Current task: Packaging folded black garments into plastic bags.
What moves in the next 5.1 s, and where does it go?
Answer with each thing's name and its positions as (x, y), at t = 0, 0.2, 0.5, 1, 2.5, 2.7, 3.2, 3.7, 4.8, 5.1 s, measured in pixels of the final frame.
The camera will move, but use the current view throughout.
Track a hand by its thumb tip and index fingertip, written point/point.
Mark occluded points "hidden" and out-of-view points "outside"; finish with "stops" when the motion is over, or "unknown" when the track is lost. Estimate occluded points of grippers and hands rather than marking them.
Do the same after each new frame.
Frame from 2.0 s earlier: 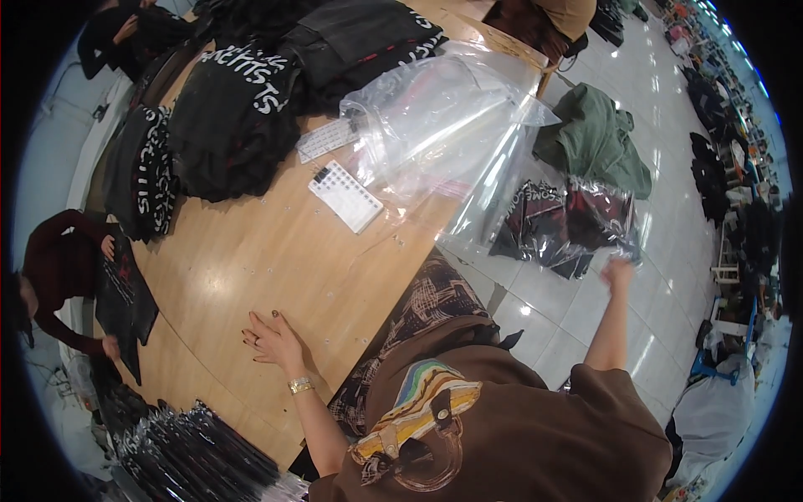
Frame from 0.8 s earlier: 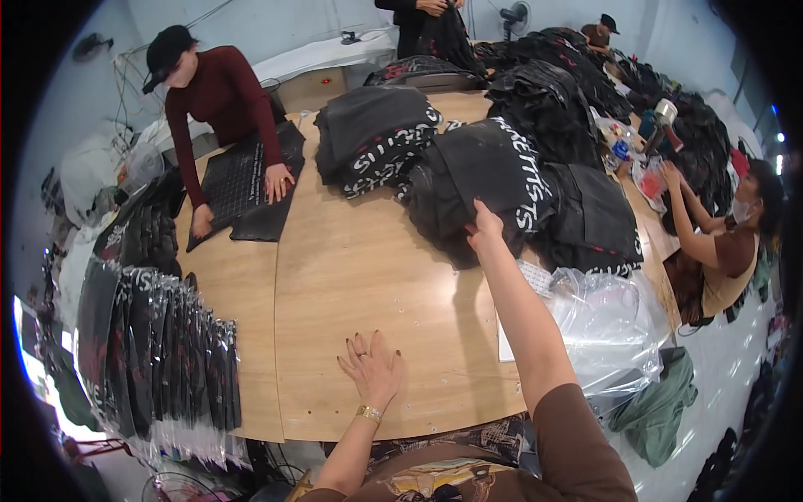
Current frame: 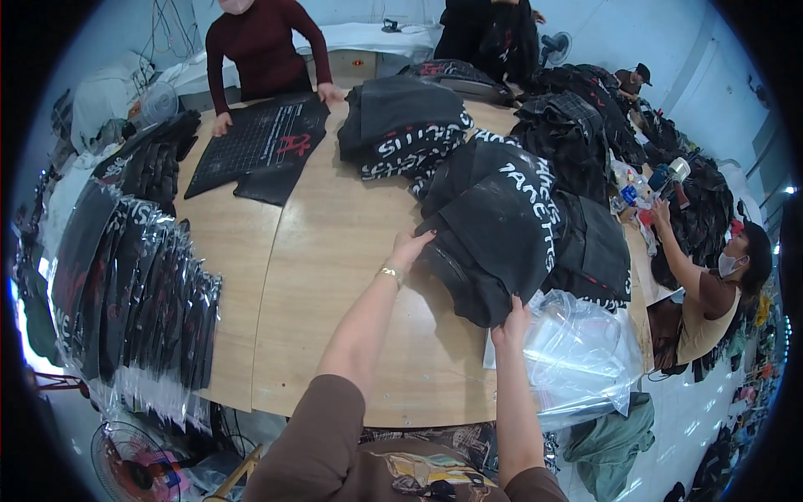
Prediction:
folded black T-shirt with white lettering: (492, 241) (463, 275) (377, 316) (364, 305) (368, 319) stops
left hand: (429, 233)/(424, 234) (391, 276)/(387, 277) (328, 362)/(312, 350) (340, 341)/(343, 333) (352, 380)/(350, 358) (366, 318)/(354, 294) unknown
right hand: (513, 293)/(515, 287) (486, 318)/(487, 310) (435, 326)/(443, 319) (396, 354)/(389, 338) (416, 388)/(410, 367) (393, 345)/(391, 320) (396, 354)/(396, 324) (558, 352)/(577, 341) (586, 411)/(579, 419) (595, 395)/(591, 390)

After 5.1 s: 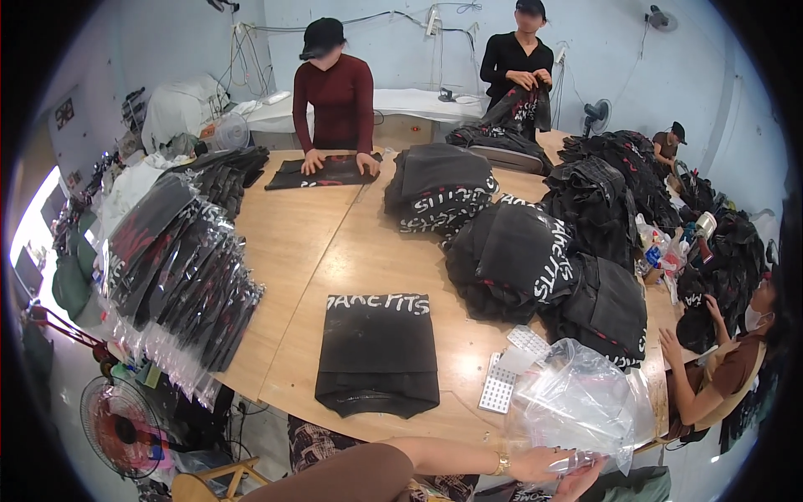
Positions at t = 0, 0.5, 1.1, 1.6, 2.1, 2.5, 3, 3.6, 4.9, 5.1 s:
clear plastic garment bag: (575, 414) (579, 410) (354, 211) (313, 263) (363, 332) (366, 329) (367, 328) (364, 326) (367, 306) (364, 288)
left hand: (558, 469)/(575, 450) (592, 430)/(597, 430) (265, 242)/(285, 234) (311, 281)/(314, 261) (380, 373)/(363, 345) (364, 374)/(353, 349) (357, 356)/(350, 346) (342, 358)/(336, 341) (324, 350)/(329, 337) (319, 327)/(321, 312)
right hand: (596, 455)/(593, 450) (585, 449)/(587, 441) (580, 409)/(609, 400) (360, 391)/(360, 364) (408, 360)/(410, 361) (418, 344)/(420, 356) (424, 365)/(433, 338) (435, 361)/(437, 351) (433, 348)/(441, 342) (424, 334)/(424, 335)

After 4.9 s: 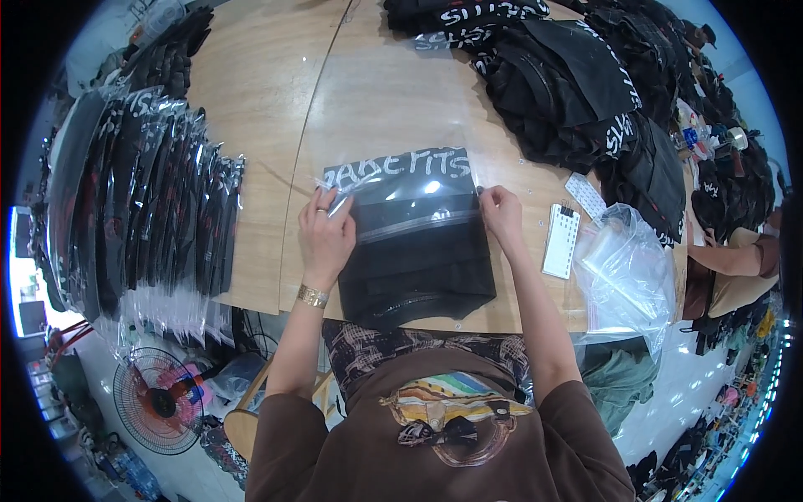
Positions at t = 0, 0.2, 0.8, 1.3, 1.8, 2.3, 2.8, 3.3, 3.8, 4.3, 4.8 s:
clear plastic garment bag: (395, 144) (387, 121) (423, 99) (410, 103) (402, 103) (411, 102) (412, 98) (409, 97) (407, 105) (403, 107) (402, 130)
left hand: (347, 215)/(351, 196) (334, 184)/(333, 163) (378, 137)/(375, 119) (350, 151)/(348, 125) (344, 159)/(341, 131) (345, 149)/(348, 129) (339, 155)/(349, 133) (352, 165)/(326, 131) (346, 166)/(320, 153) (337, 168)/(330, 170) (337, 189)/(325, 201)
right hand: (482, 193)/(489, 185) (470, 175)/(468, 176) (488, 160)/(494, 161) (475, 175)/(476, 174) (354, 175)/(355, 166) (358, 173)/(361, 165) (368, 160)/(371, 156) (386, 173)/(389, 160) (468, 169)/(477, 168) (467, 167)/(474, 176) (469, 183)/(473, 185)

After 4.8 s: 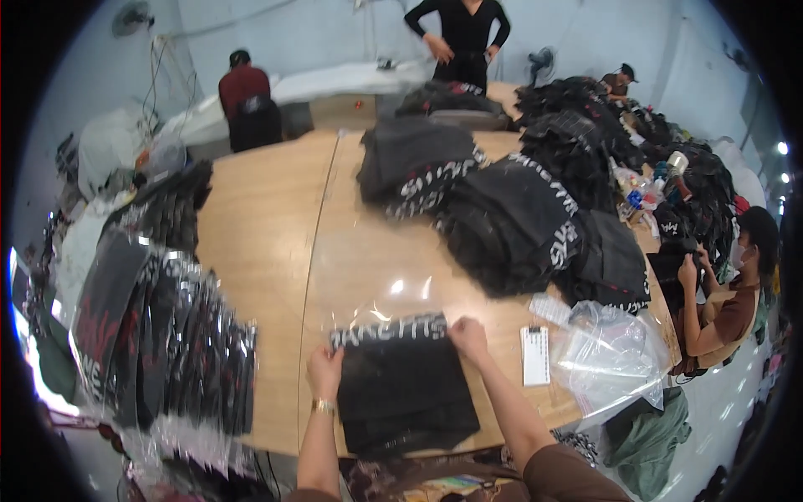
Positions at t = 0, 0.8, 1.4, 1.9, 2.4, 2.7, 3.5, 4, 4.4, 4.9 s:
folded black T-shirt with white lettering: (401, 384) (409, 396) (400, 362) (394, 343) (380, 292) (394, 315) stops
clear plastic garment bag: (389, 295) (399, 342) (394, 329) (389, 328) (384, 299) (401, 330) stops
left hand: (340, 350)/(331, 360) (339, 390)/(338, 393) (338, 391)/(337, 395) (339, 381)/(342, 387) (338, 369)/(341, 375) (350, 409)/(352, 410) (358, 414)/(360, 429) (354, 415)/(356, 425) (369, 417)/(371, 426) (355, 416)/(357, 426)
right hand: (452, 330)/(456, 331) (477, 364)/(480, 365) (476, 356)/(480, 357) (471, 340)/(473, 341) (470, 330)/(471, 333) (487, 368)/(489, 362) (374, 424)/(369, 416) (368, 428)/(364, 420) (383, 425)/(381, 421) (433, 412)/(430, 407)

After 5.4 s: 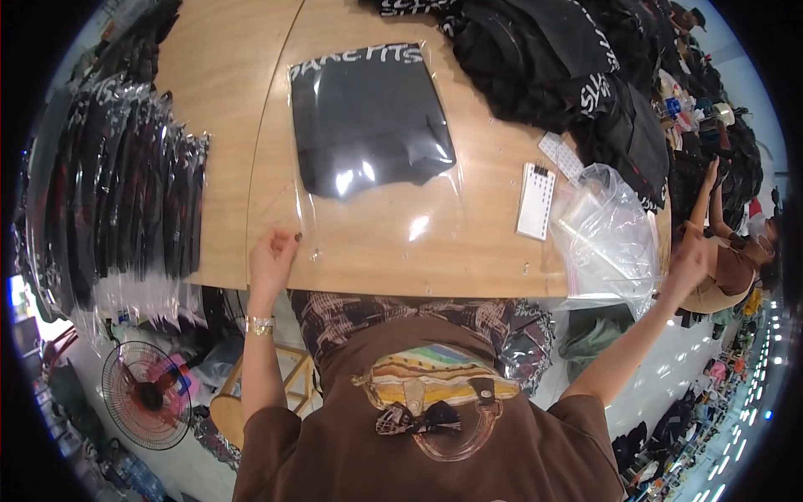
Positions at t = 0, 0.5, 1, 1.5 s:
folded black T-shirt with white lettering: (370, 119) (370, 119) (369, 140) (370, 141)
left hand: (298, 243)/(294, 250) (301, 234)/(305, 228) (298, 243)/(299, 239) (298, 211)/(299, 224)
right hand: (685, 240)/(685, 234) (471, 209)/(465, 201) (472, 213)/(467, 205) (462, 180)/(465, 186)

